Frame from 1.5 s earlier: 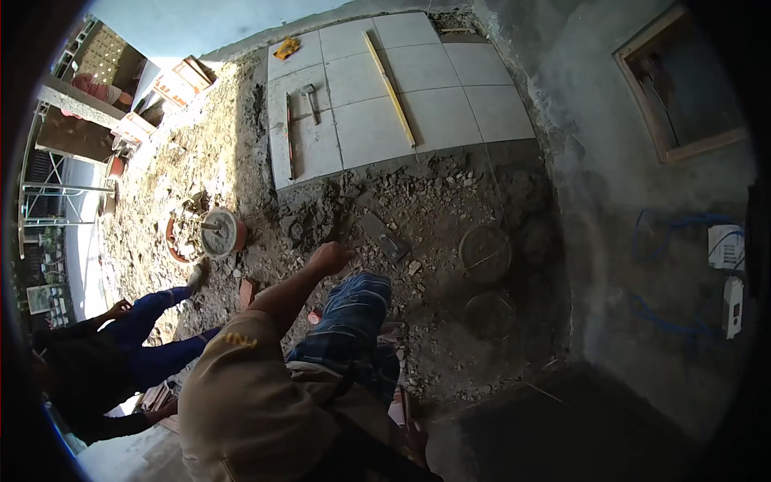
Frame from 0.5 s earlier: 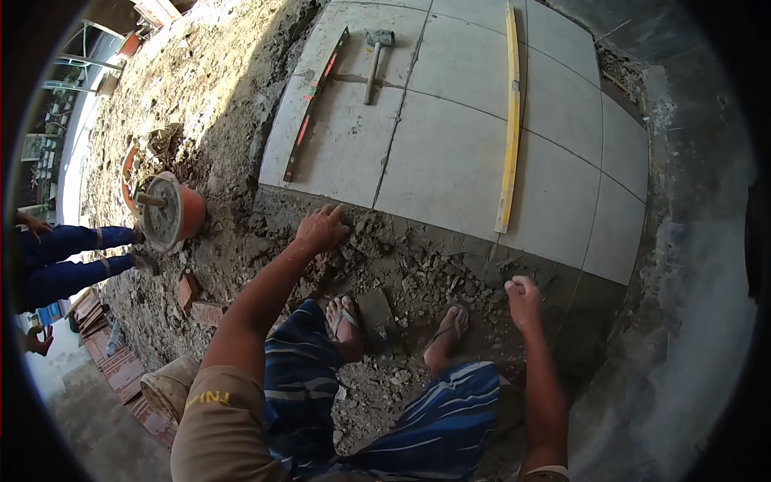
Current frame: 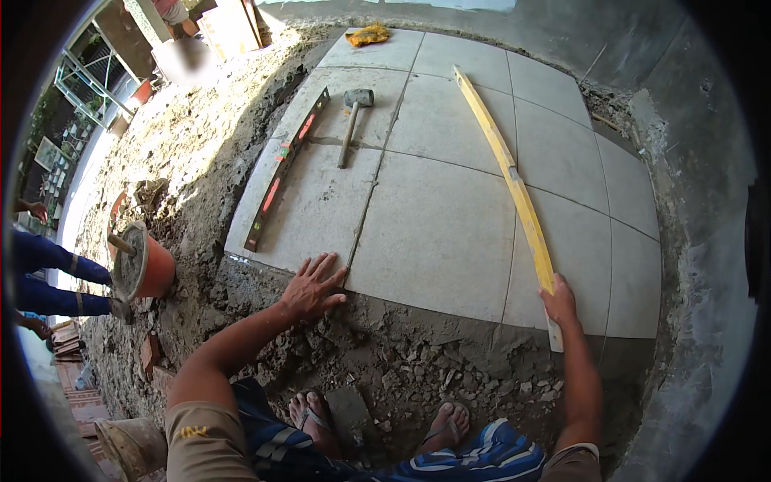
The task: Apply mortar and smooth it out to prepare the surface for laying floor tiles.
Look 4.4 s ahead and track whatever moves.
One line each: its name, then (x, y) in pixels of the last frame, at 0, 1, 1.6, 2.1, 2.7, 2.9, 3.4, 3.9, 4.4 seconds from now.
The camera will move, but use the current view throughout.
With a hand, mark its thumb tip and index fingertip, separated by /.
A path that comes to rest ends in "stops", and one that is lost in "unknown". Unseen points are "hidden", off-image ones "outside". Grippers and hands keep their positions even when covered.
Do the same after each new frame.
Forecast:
long yellow spirit level: (519, 193) (472, 206) (463, 275) (468, 267) (478, 265) (462, 267) (478, 272) (452, 262) (449, 264)
left hand: (344, 296)/(343, 265) (356, 279)/(352, 249) (345, 306)/(343, 270) (348, 300)/(346, 266) (342, 305)/(337, 271) (331, 309)/(326, 277) (308, 303)/(301, 275) (328, 302)/(321, 273) (324, 302)/(317, 273)
right hand: (541, 291)/(552, 281) (549, 274)/(558, 265) (500, 297)/(504, 285) (497, 289)/(501, 274) (505, 287)/(511, 276) (491, 285)/(495, 270) (509, 294)/(516, 279) (483, 285)/(493, 273) (491, 291)/(499, 272)

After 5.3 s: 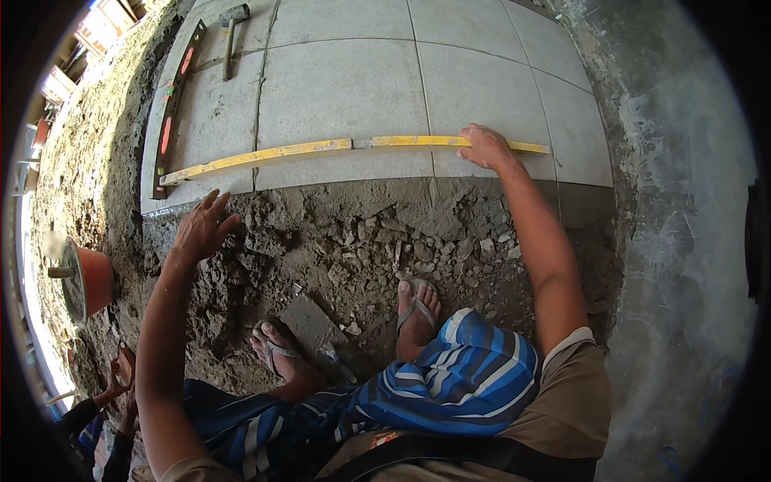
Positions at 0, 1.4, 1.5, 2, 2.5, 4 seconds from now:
left hand: (234, 219)/(222, 194) (253, 209)/(238, 199) (255, 204)/(238, 198) (256, 212)/(244, 189) (275, 217)/(260, 186) (265, 221)/(259, 190)

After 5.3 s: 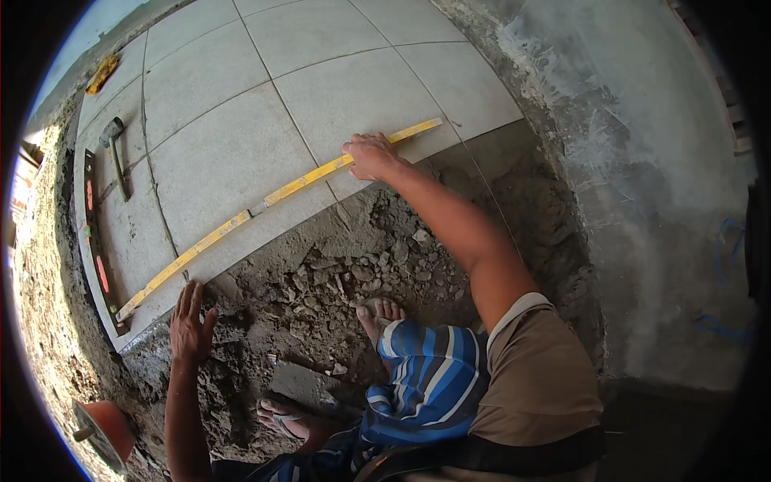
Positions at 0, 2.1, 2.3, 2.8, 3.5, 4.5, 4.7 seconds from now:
beige mortar bucket: hidden (522, 350) (528, 354) (446, 425) (443, 296) (424, 312) (384, 305)
left hand: (213, 313)/(197, 285) outside outside (340, 395)/(378, 393) (454, 304)/(413, 298) (366, 353)/(323, 323) (315, 315)/(314, 315)
right hand: (355, 171)/(350, 154) (564, 378)/(562, 379) (578, 346)/(554, 362) (648, 311)/(641, 357) (491, 252)/(497, 271) (514, 265)/(492, 289) (438, 280)/(446, 301)

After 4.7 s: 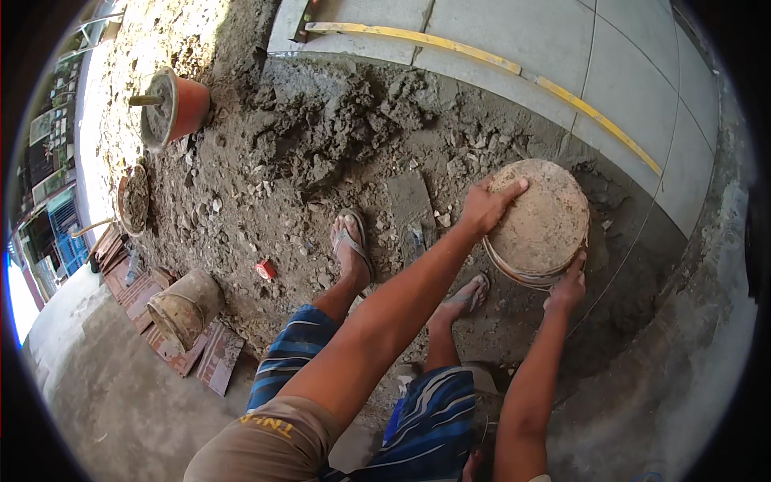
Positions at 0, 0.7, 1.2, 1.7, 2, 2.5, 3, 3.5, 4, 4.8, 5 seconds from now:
beige mortar bucket: (537, 224) (243, 239) (227, 267) (227, 267) (227, 267) (227, 267) hidden hidden hidden hidden hidden
rectangular finishing trowel: (412, 214) (412, 214) (412, 214) (412, 214) (412, 214) (591, 292) (606, 280) (604, 289) (621, 264) (614, 281) (608, 293)
left hand: (519, 183)/(506, 180) (219, 294)/(246, 295) (283, 454)/(289, 439) (360, 448)/(373, 440) (459, 317)/(465, 281) (497, 296)/(495, 265) (557, 339)/(590, 315) (544, 347)/(577, 340) (539, 355)/(579, 341) (557, 366)/(598, 341) (539, 356)/(577, 345)
right hand: (582, 253)/(568, 269) (214, 302)/(242, 277) (474, 457)/(484, 447) (443, 391)/(444, 388) (417, 253)/(435, 239) (574, 308)/(578, 308) (593, 289)/(599, 294) (592, 287)/(594, 294) (618, 258)/(613, 270) (611, 276)/(614, 285) (608, 285)/(604, 302)

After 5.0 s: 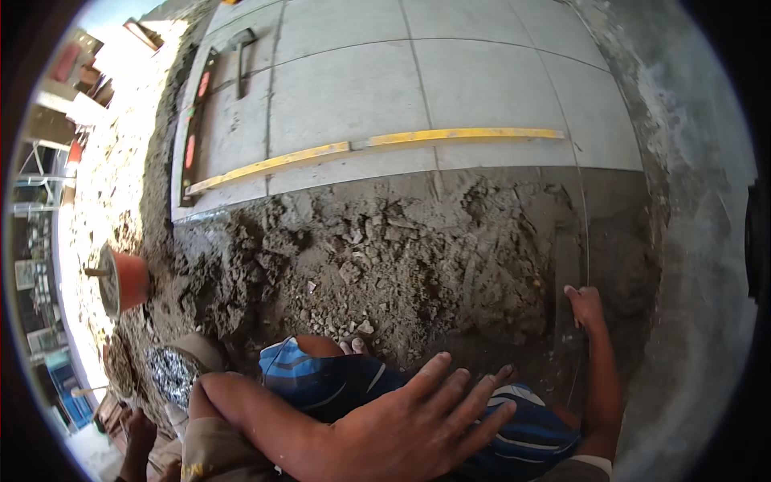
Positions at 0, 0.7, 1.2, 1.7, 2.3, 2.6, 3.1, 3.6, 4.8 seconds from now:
rectangular finishing trowel: (567, 295) (571, 276) (398, 268) (426, 279) (428, 242) (395, 248) (434, 270) (438, 227) (581, 139)
left hand: (456, 441)/(509, 404) (459, 452)/(507, 410) (408, 432)/(481, 395) (397, 470)/(464, 433) (408, 481)/(472, 436) (414, 467)/(471, 426) (414, 463)/(480, 426) (431, 460)/(479, 418) (566, 399)/(576, 343)
right hand: (566, 287)/(574, 305) (581, 276)/(593, 284) (409, 267)/(402, 287) (440, 276)/(430, 294) (444, 247)/(429, 264) (410, 247)/(396, 267) (448, 270)/(435, 292) (480, 251)/(474, 266) (582, 156)/(582, 150)

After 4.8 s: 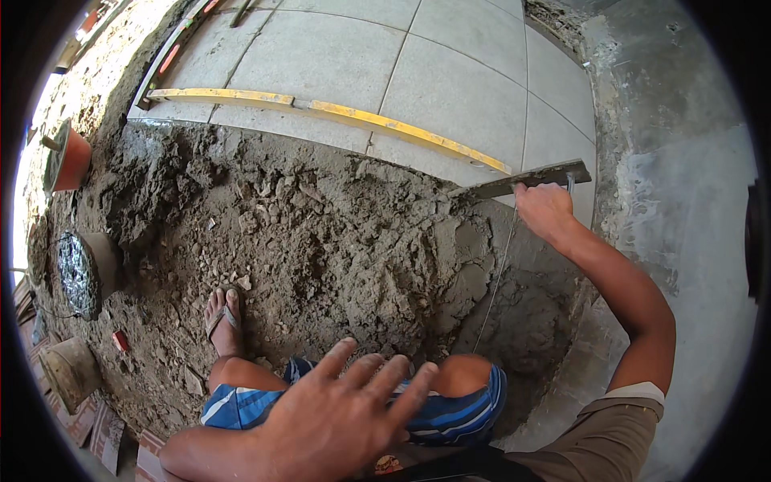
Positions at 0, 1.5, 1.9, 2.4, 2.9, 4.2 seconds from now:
rectangular finishing trowel: (530, 181) (564, 207) (503, 168) (541, 199) (545, 224) (514, 207)
left hand: (394, 426)/(424, 368) (372, 469)/(395, 409) (396, 412)/(398, 352) (295, 424)/(278, 361) (249, 411)/(250, 358) (265, 381)/(259, 314)
right hand: (526, 200)/(529, 195) (558, 220)/(558, 215) (498, 189)/(499, 185) (547, 215)/(548, 211) (544, 239)/(554, 238) (513, 217)/(523, 224)

